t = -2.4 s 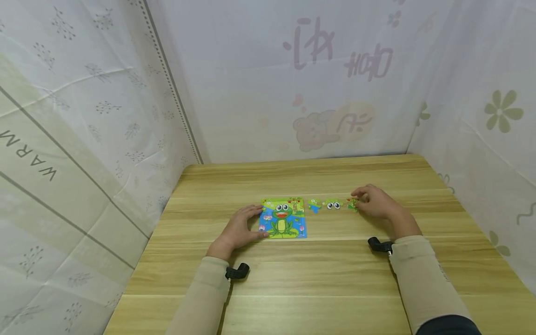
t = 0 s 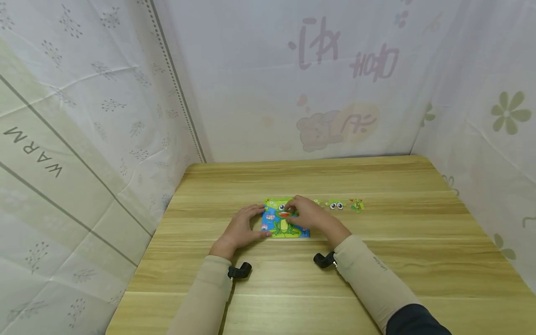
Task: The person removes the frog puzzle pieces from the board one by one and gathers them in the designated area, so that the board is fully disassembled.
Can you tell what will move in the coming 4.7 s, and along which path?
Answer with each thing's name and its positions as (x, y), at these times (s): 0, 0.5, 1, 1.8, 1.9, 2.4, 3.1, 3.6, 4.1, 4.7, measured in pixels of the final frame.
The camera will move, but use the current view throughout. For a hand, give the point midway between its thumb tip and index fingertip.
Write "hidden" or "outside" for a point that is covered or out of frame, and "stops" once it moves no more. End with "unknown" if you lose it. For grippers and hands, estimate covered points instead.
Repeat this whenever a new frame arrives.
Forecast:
blue puzzle piece with pink lotus: (271, 217) (271, 217) (270, 218) (271, 217) (271, 216) (270, 216) (271, 215) (272, 215) (273, 216) (284, 213)

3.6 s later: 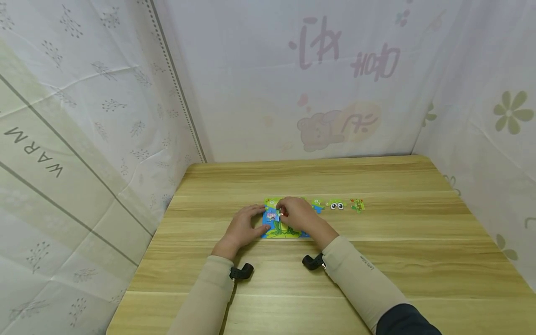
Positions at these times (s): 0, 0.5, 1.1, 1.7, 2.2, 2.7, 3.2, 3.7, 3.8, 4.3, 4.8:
blue puzzle piece with pink lotus: (272, 215) (273, 216) (285, 213) (299, 214) (311, 216) (318, 219) stops
right hand: (273, 214) (273, 214) (286, 213) (301, 213) (312, 216) (319, 218) (321, 219) (321, 219) (321, 219) (321, 219) (314, 215)

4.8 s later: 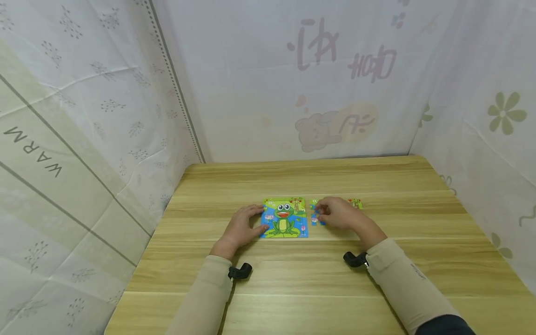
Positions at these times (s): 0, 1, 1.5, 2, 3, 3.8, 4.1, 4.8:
right hand: (312, 215) (286, 218) (281, 218) (281, 218) (282, 217) stops

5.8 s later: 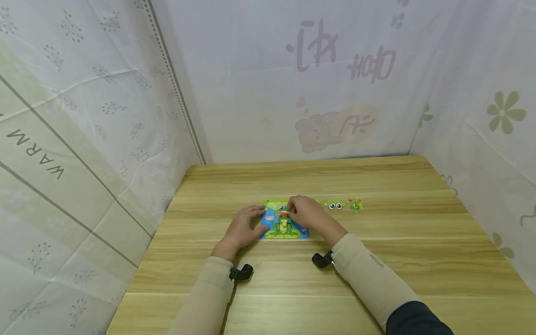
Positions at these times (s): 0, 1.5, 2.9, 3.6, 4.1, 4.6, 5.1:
puzzle piece with red frog mouth: (284, 216) (324, 214) (338, 220) (338, 220) (339, 224) (339, 224) hidden
left hand: (261, 220) (261, 220) (261, 220) (261, 219) (261, 220) (267, 222) (280, 230)
right hand: (282, 214) (325, 211) (338, 218) (338, 218) (336, 215) (317, 215) (300, 216)

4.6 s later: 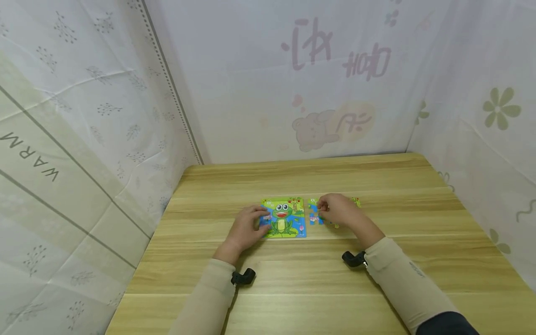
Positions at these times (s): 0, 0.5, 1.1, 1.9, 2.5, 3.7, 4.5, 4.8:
blue puzzle piece with green lily pad: (297, 216) (297, 216) (295, 217) (294, 215) (294, 214) (294, 214) (316, 213) (326, 212)
left hand: (265, 222) (278, 229) (283, 232) stops
right hand: (314, 213) (297, 215) (292, 217) (291, 216) (292, 211) (293, 210) (316, 208) (326, 209)

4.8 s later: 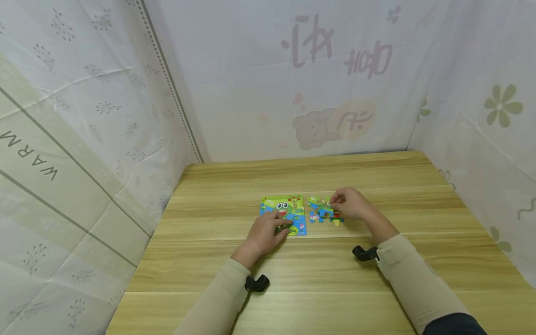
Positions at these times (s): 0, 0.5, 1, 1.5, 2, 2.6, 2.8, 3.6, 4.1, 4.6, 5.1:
blue puzzle piece with green lily pad: (327, 210) (342, 212) (355, 214) (358, 216) stops
left hand: (286, 228) (286, 228) (286, 229) (286, 229) (286, 229) (286, 229) (286, 229) (273, 222) (257, 223) stops
right hand: (327, 207) (344, 207) (356, 209) (359, 212) (358, 213) (358, 213) (358, 213) (340, 211) (306, 213) (285, 217) (271, 223)

